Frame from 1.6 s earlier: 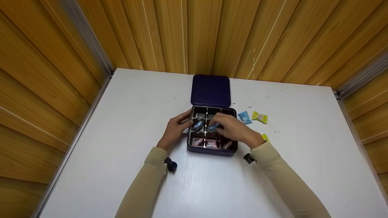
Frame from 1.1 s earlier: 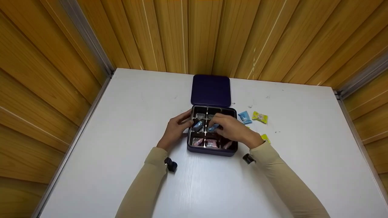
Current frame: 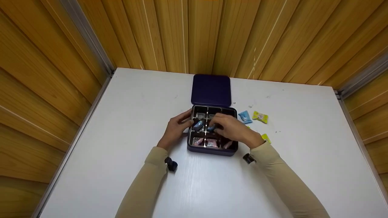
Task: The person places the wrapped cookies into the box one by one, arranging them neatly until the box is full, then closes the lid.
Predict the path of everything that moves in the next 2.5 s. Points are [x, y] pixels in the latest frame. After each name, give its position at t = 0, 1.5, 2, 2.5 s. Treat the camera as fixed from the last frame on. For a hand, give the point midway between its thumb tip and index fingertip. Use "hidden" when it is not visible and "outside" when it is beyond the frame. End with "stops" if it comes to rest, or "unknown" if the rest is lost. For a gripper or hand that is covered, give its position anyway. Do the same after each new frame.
right hand: [215, 132] [227, 121] [235, 115] [241, 113]

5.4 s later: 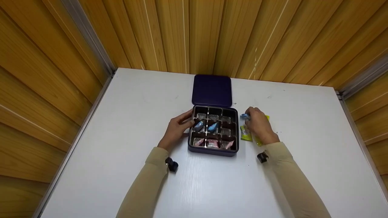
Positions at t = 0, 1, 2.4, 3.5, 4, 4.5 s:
blue wrapped cookie: [246, 117] [246, 114] [248, 113] [240, 117] [235, 120] [232, 124]
right hand: [250, 119] [250, 116] [250, 115] [243, 119] [239, 123] [236, 126]

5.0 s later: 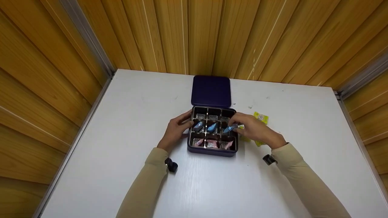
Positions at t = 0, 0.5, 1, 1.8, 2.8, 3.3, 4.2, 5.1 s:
right hand: [235, 131] [233, 133] [232, 132] [232, 132] [238, 130] [247, 133] [261, 139] [265, 145]

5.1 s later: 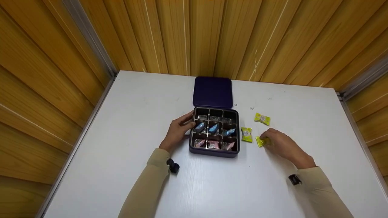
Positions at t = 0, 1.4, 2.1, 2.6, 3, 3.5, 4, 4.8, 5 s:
yellow wrapped cookie: [263, 141] [261, 138] [262, 137] [262, 137] [261, 136] [258, 133] [253, 129] [248, 122] [246, 121]
right hand: [267, 146] [266, 142] [267, 140] [265, 140] [264, 139] [262, 136] [258, 133] [251, 126] [249, 124]

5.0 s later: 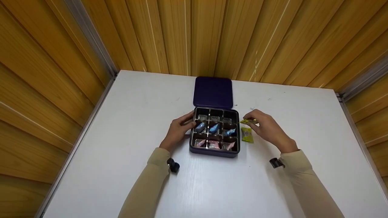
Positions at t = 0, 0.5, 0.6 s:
yellow wrapped cookie: [247, 121] [237, 118] [235, 117]
right hand: [249, 124] [240, 120] [238, 119]

